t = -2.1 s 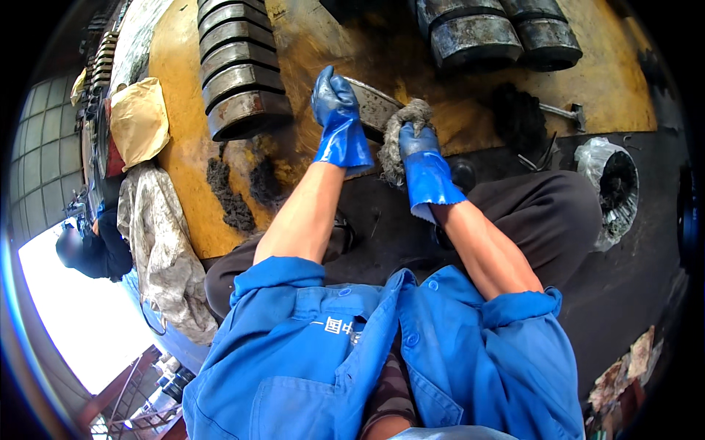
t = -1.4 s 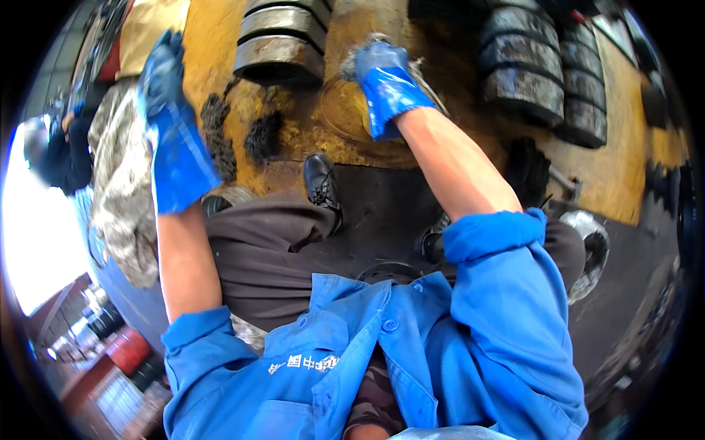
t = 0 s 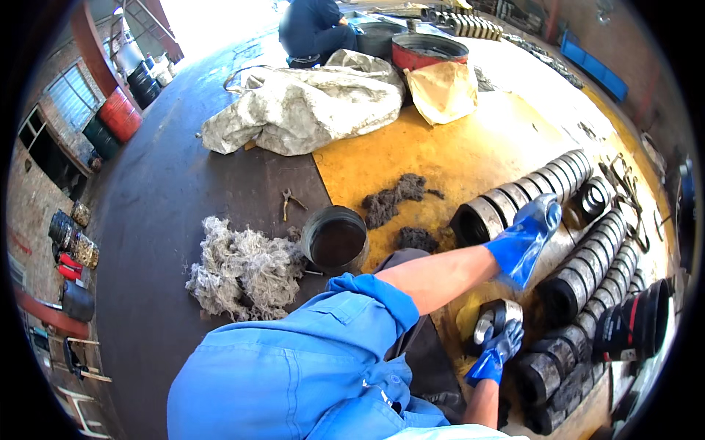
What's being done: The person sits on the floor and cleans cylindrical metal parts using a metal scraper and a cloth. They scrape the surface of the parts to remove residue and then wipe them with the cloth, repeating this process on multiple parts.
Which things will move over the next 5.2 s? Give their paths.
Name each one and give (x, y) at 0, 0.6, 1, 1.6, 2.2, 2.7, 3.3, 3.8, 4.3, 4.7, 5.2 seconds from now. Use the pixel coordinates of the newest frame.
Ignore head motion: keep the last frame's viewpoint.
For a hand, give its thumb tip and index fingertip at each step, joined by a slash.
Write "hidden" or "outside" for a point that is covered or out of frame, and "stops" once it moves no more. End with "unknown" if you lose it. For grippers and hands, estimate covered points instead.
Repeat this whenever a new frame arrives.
cylindrical metal roller, wiped: (495, 326) (500, 331) (489, 331) (486, 326) (482, 337) (555, 244) (559, 243) (562, 225) (563, 222) (569, 216) (571, 225)
gray fibrous cleaning rag: (567, 365) (577, 385) stops
left hand: (554, 207)/(554, 203) (526, 215)/(524, 209) (532, 184)/(525, 178) (543, 186)/(538, 173) (542, 194)/(539, 179) (540, 193)/(539, 179) (541, 195)/(539, 180) (543, 195)/(540, 180) (542, 197)/(539, 180) (548, 183)/(544, 169) (561, 163)/(554, 160)
right hand: (490, 330)/(515, 322) (515, 322)/(523, 326) (504, 318)/(492, 328) (491, 327)/(487, 335) (484, 330)/(474, 342) (574, 247)/(556, 251) (574, 255)/(562, 253) (573, 219)/(573, 224) (572, 221)/(573, 224) (572, 219)/(573, 221) (566, 222)/(567, 226)

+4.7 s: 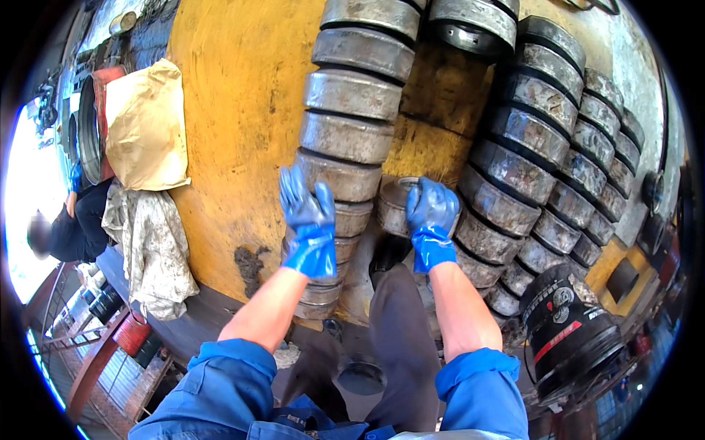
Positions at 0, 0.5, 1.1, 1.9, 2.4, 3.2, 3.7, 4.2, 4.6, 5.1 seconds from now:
cylindrical metal roller, wiped: (403, 206) (422, 197) (430, 185) (453, 55) (469, 59) (468, 59) hidden hidden hidden hidden
left hand: (322, 186)/(294, 169) (334, 28)/(318, 30) (332, 34)/(317, 38) (327, 34)/(314, 39) (331, 35)/(315, 38) (329, 41)/(311, 44) (336, 131)/(319, 115) (331, 251)/(319, 235) (334, 252)/(319, 236) (388, 383)/(391, 372)
right hand: (418, 188)/(424, 183) (408, 199)/(416, 193) (400, 192)/(417, 210) (458, 37)/(472, 47) (498, 71)/(479, 65) (489, 150)/(481, 156) (463, 252)/(466, 266) (476, 244)/(470, 255) (470, 260)/(466, 270) (392, 328)/(386, 324)

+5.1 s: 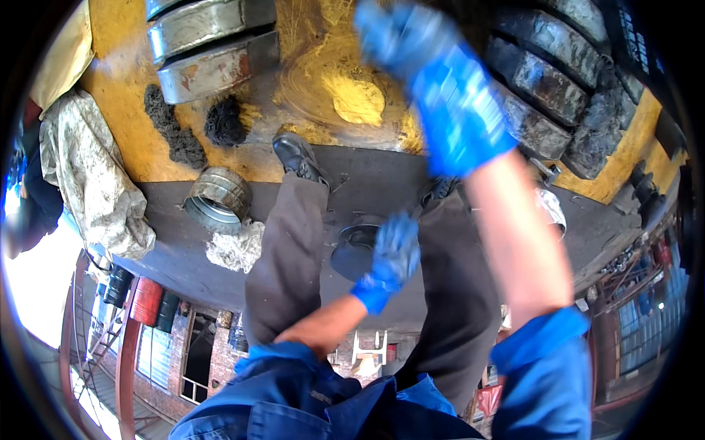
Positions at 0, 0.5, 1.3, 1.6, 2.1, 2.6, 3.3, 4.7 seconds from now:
cylindrical metal roller, grimy: outside outside outside outside outside outside outside (446, 114)
left hand: (412, 249)/(414, 223) (374, 348)/(372, 339) (405, 99)/(387, 78) (419, 57)/(385, 33) outside outside outside (397, 74)/(430, 65)
right hand: (371, 11)/(360, 37) (367, 293)/(363, 300) (534, 69)/(538, 72) (537, 100)/(549, 88) (535, 108)/(549, 93) (537, 107)/(548, 94) (539, 108)/(552, 90) (524, 101)/(533, 85)

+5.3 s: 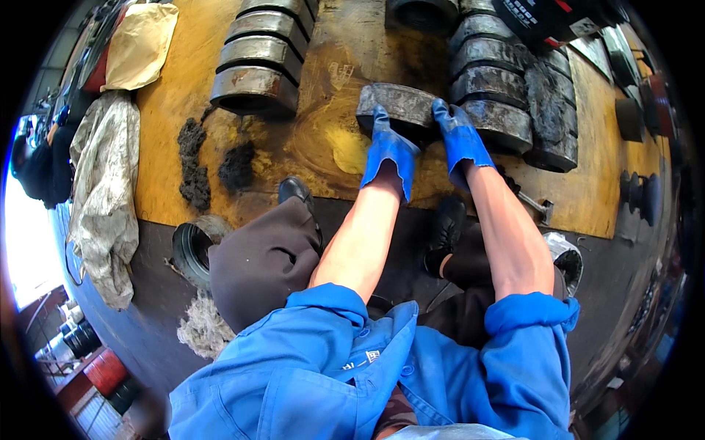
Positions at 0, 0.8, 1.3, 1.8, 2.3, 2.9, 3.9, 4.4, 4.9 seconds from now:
cylindrical metal roller, grimy: (399, 111) (387, 119) stops
flat metal scraper: hidden hidden (533, 273) (533, 273) (533, 273) (533, 273) (541, 30) (346, 112) (362, 118)
long steel bolt: hidden hidden (488, 274) hidden hidden hidden hidden (405, 172) (400, 228)
left hand: (376, 105)/(402, 106) (353, 119)/(373, 121) unknown
right hand: (434, 101)/(448, 104) (557, 151)/(550, 151) (472, 275)/(471, 284) (477, 260)/(479, 265) (497, 260)/(491, 265) (490, 267)/(491, 263) (548, 141)/(518, 99) (415, 184)/(426, 160) (419, 194)/(416, 167)

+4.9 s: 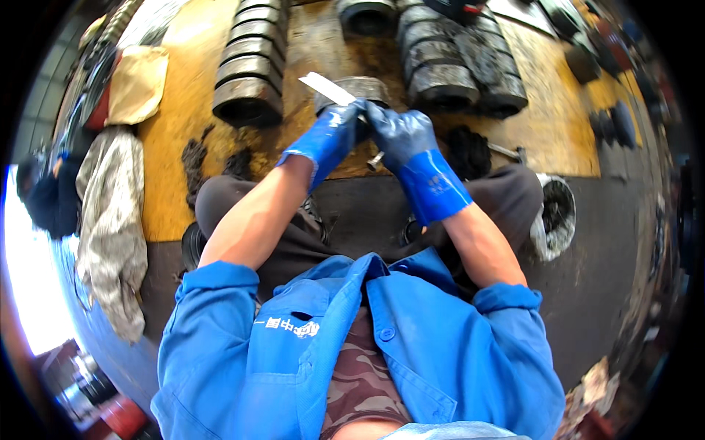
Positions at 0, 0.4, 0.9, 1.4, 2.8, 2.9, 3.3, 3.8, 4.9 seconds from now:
flat metal scraper: (332, 90) (389, 114) (386, 100) (377, 96) (365, 91) (365, 90) (365, 88) (366, 85) (388, 93)
long steel bolt: (377, 161) (417, 151) (408, 127) (387, 129) (379, 111) (385, 113) (375, 110) (376, 111) (397, 118)
left hand: (363, 106)/(374, 114) (352, 76)/(364, 89) (257, 39)/(288, 36) (251, 39)/(280, 36) (241, 39)/(268, 29) (238, 39)/(265, 29) (250, 36)/(280, 25) (252, 36)/(282, 23) (348, 105)/(332, 85)
right hand: (384, 130)/(375, 109) (425, 143)/(412, 124) (415, 112)/(411, 112) (402, 116)/(398, 113) (392, 97)/(391, 101) (392, 96)/(393, 100) (381, 99)/(388, 101) (386, 97)/(385, 101) (415, 108)/(406, 109)

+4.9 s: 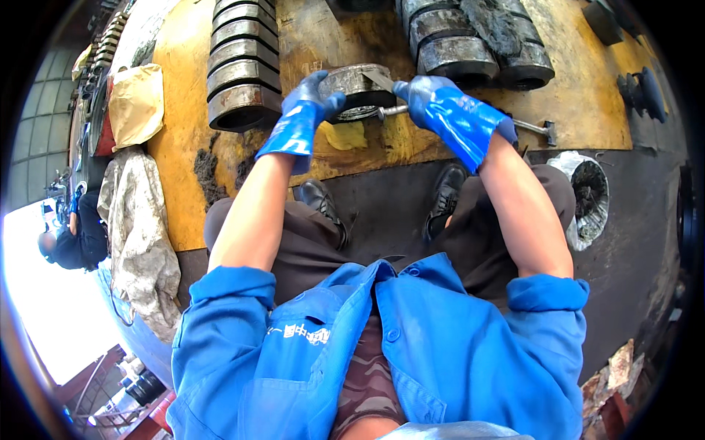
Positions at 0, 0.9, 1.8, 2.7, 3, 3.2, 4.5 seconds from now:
flat metal scraper: (381, 80) (397, 87) (403, 103) (397, 107) (392, 93) (387, 93) (392, 114)
long steel bolt: (395, 110) (419, 106) (414, 128) (403, 130) (398, 129) (393, 127) (400, 140)
left hand: (340, 97)/(320, 76) (340, 111)/(322, 83) (337, 107)/(318, 81) (336, 110)/(321, 82) stops
right hand: (415, 97)/(406, 97) (434, 112)/(412, 96) (430, 132)/(418, 123) (395, 130)/(394, 117) (391, 127)/(389, 115) (385, 128)/(382, 115) (390, 137)/(389, 124)

